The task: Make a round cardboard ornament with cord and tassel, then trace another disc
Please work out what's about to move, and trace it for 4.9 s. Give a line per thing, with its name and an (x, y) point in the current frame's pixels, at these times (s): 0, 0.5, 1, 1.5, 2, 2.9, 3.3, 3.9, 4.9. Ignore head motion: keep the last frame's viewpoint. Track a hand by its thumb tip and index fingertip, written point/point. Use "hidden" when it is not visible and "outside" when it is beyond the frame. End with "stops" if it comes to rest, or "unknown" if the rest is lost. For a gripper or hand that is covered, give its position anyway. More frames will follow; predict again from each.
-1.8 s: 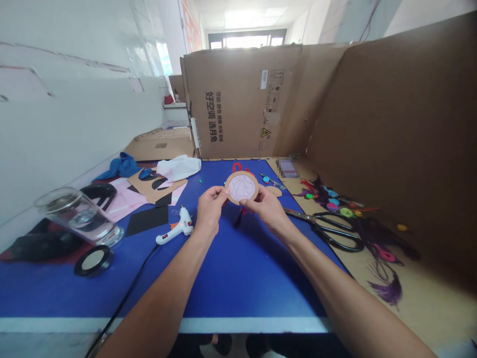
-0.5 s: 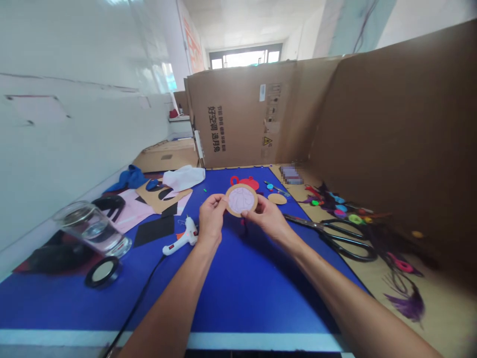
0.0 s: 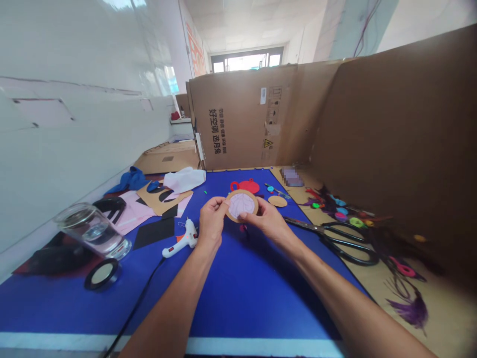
tan-rimmed round ornament with tassel: (241, 206) (250, 217) (240, 207) (247, 168) (226, 167) (230, 177) stops
plain brown cardboard disc: (277, 201) (277, 201) (277, 201) (277, 201) (276, 200) (275, 199) (256, 202) (247, 216) (250, 213)
left hand: (232, 200)/(229, 204) (244, 209)/(242, 211) (229, 199)/(227, 203) (241, 206)/(242, 219) (244, 210)/(244, 224) (246, 211)/(247, 224) (245, 210)/(241, 205) (245, 210)/(246, 214) (250, 215)/(246, 219)
right hand: (241, 214)/(242, 201) (248, 206)/(253, 197) (247, 205)/(249, 206) (249, 167)/(254, 169) (232, 166)/(236, 165) (274, 200)/(277, 199) (264, 197)/(263, 201) (252, 212)/(255, 216) (253, 210)/(255, 207)

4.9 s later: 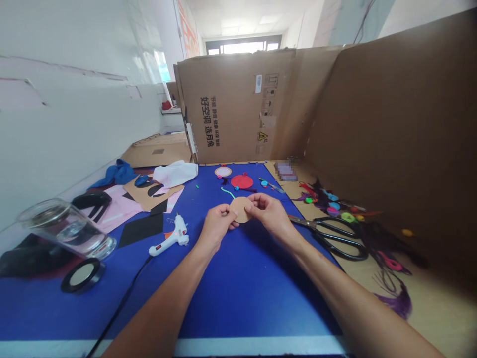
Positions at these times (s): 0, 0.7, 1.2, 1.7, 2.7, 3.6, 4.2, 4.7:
left hand: (241, 211)/(237, 215) (242, 217)/(241, 218) (240, 216)/(239, 217) (239, 215)/(238, 218) (239, 212)/(239, 217) (236, 212)/(235, 208) (235, 210)/(232, 201) (228, 204)/(227, 201)

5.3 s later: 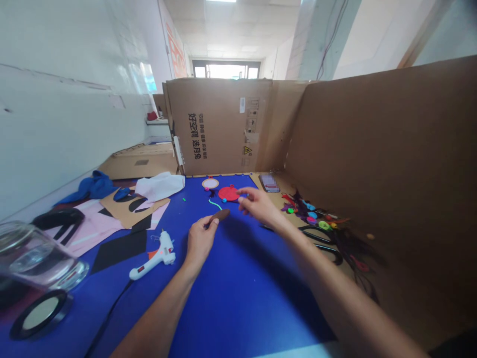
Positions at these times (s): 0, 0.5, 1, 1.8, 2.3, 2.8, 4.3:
red round ornament with tassel: (229, 194) (229, 194) (230, 197) (246, 175) (242, 180) stops
left hand: (216, 221)/(219, 219) (218, 226)/(221, 235) (218, 227)/(221, 236) (218, 226)/(219, 236) (221, 221)/(223, 229) stops
right hand: (237, 200)/(232, 193) (227, 187)/(228, 184) (230, 186)/(231, 183) (245, 161)/(243, 160) (232, 197)/(232, 191) (228, 208)/(227, 205) (221, 221)/(223, 222)

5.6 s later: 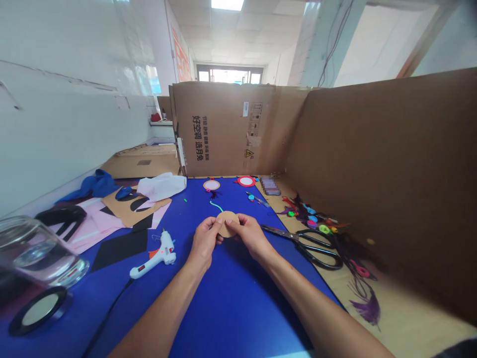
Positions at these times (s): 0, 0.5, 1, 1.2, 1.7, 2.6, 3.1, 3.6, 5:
right hand: (225, 220)/(227, 224) (224, 220)/(227, 225) (225, 220)/(230, 226) (225, 219)/(233, 228) (222, 224)/(231, 228) (233, 210)/(233, 218) (229, 216)/(233, 224) (226, 218)/(231, 225) (224, 219)/(227, 226)

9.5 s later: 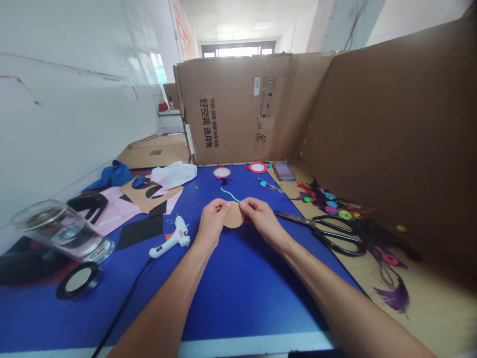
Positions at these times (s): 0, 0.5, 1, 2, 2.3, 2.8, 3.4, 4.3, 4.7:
plain brown cardboard disc: (233, 215) (235, 219) (233, 214) (232, 214) (230, 212) (235, 211) (234, 211) (230, 206) (232, 204)
left hand: (233, 203)/(230, 209) (236, 206)/(233, 211) (231, 201)/(229, 209) (232, 202)/(230, 208) (228, 200)/(226, 207) (232, 202)/(229, 208) (230, 202)/(228, 209) (222, 197)/(221, 206) (223, 196)/(222, 206)

